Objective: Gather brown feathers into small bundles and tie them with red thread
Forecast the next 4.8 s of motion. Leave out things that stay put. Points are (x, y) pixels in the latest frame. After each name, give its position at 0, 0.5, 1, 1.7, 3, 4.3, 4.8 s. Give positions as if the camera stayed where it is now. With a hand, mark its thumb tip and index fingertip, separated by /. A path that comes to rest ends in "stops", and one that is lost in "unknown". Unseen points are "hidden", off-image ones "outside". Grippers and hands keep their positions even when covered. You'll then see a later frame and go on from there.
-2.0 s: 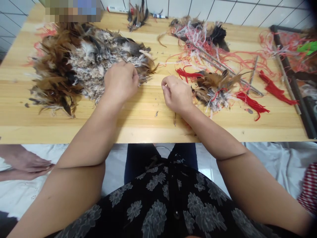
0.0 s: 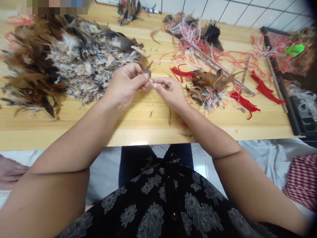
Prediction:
small bundle of brown feathers: (148, 73) (149, 74) (149, 75) (150, 76) (158, 70) (162, 68) (163, 69)
left hand: (155, 74)/(141, 78) (152, 81)/(147, 79) (158, 86)/(148, 83) (160, 84)/(145, 80) (124, 65)/(121, 63) (132, 69)/(130, 69) (152, 79)/(149, 81)
right hand: (145, 82)/(148, 84) (144, 85)/(150, 89) (144, 84)/(151, 91) (145, 83)/(151, 89) (154, 79)/(156, 86) (157, 76)/(158, 82) (149, 73)/(155, 83)

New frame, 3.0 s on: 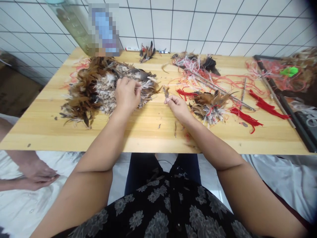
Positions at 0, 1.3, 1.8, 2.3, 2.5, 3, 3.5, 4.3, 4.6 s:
small bundle of brown feathers: (166, 92) (169, 91) (169, 91) (168, 90) (166, 91) (162, 93) (160, 93) (160, 92) (170, 87)
left hand: (141, 89)/(138, 88) (146, 92)/(145, 92) (161, 99)/(158, 101) (165, 102)/(162, 104) (162, 100)/(161, 102) (170, 100)/(159, 101) (165, 91)/(155, 97) (166, 99)/(158, 101) (155, 95)/(154, 95)
right hand: (163, 99)/(164, 104) (165, 96)/(165, 101) (159, 94)/(163, 102) (160, 97)/(167, 104) (161, 98)/(167, 104) (157, 100)/(161, 107) (153, 101)/(160, 104) (156, 101)/(161, 105) (163, 92)/(164, 102)

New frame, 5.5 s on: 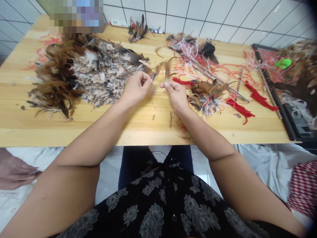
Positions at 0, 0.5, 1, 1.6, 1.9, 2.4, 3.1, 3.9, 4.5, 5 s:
small bundle of brown feathers: (167, 70) (162, 73) (161, 76) (158, 77) (156, 78) (152, 76) (152, 76) (148, 77) (163, 71) (163, 70)
left hand: (152, 81)/(149, 84) (161, 84)/(153, 86) (163, 81)/(155, 87) (162, 92)/(154, 90) (165, 90)/(154, 89) (162, 89)/(149, 89) (159, 89)/(155, 89) (160, 94)/(154, 91) (142, 73)/(135, 74) (156, 77)/(143, 78)
right hand: (158, 77)/(159, 89) (152, 80)/(159, 93) (154, 83)/(158, 93) (150, 90)/(152, 98) (148, 92)/(151, 98) (144, 92)/(151, 97) (147, 89)/(155, 98) (149, 95)/(151, 100) (153, 77)/(160, 92) (153, 76)/(159, 91)

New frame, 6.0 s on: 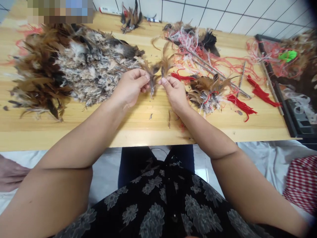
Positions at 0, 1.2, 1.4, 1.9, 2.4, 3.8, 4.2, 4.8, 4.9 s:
small bundle of brown feathers: (165, 65) (167, 65) (163, 66) (160, 68) (156, 71) (154, 73) (156, 72) (142, 69) (139, 66)
left hand: (154, 75)/(146, 80) (149, 74)/(137, 80) (152, 74)/(139, 82) (157, 80)/(145, 83) (159, 85)/(148, 87) (161, 83)/(146, 83) (164, 84)/(148, 82) (154, 78)/(145, 80) (154, 76)/(144, 79)
right hand: (153, 72)/(157, 84) (159, 76)/(157, 87) (154, 76)/(156, 87) (152, 79)/(155, 91) (147, 79)/(155, 91) (141, 86)/(154, 93) (144, 84)/(153, 93) (146, 89)/(150, 95) (146, 89)/(150, 94)

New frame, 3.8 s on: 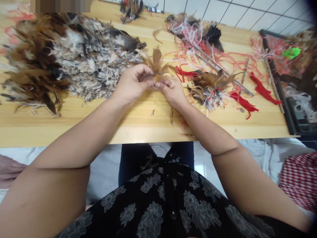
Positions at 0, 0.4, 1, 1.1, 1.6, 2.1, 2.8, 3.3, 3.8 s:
small bundle of brown feathers: (157, 67) (160, 67) (145, 63) (142, 60) (146, 63) (150, 66) (170, 55) (167, 55) (158, 61)
left hand: (165, 78)/(148, 78) (168, 79)/(151, 77) (158, 73)/(148, 74) (158, 70)/(146, 73) (161, 72)/(149, 78) (163, 82)/(152, 79) (151, 80)/(144, 75) (154, 70)/(141, 70) (163, 80)/(151, 80)
right hand: (143, 80)/(155, 89) (146, 79)/(155, 89) (150, 84)/(152, 90) (149, 84)/(152, 90) (148, 82)/(154, 88) (148, 85)/(150, 88) (160, 64)/(163, 79) (159, 66)/(160, 80) (150, 76)/(157, 86)

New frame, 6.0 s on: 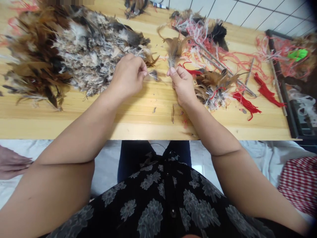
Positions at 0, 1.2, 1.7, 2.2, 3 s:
small bundle of brown feathers: (173, 52) (169, 52) (164, 56) (163, 57) (161, 57)
left hand: (150, 74)/(145, 75) (155, 77)/(143, 75) (166, 72)/(156, 73) (162, 75)/(152, 75) (165, 81)/(151, 76)
right hand: (169, 61)/(164, 77) (162, 64)/(163, 78) (153, 72)/(158, 82) (153, 72)/(156, 79) (154, 74)/(157, 83)

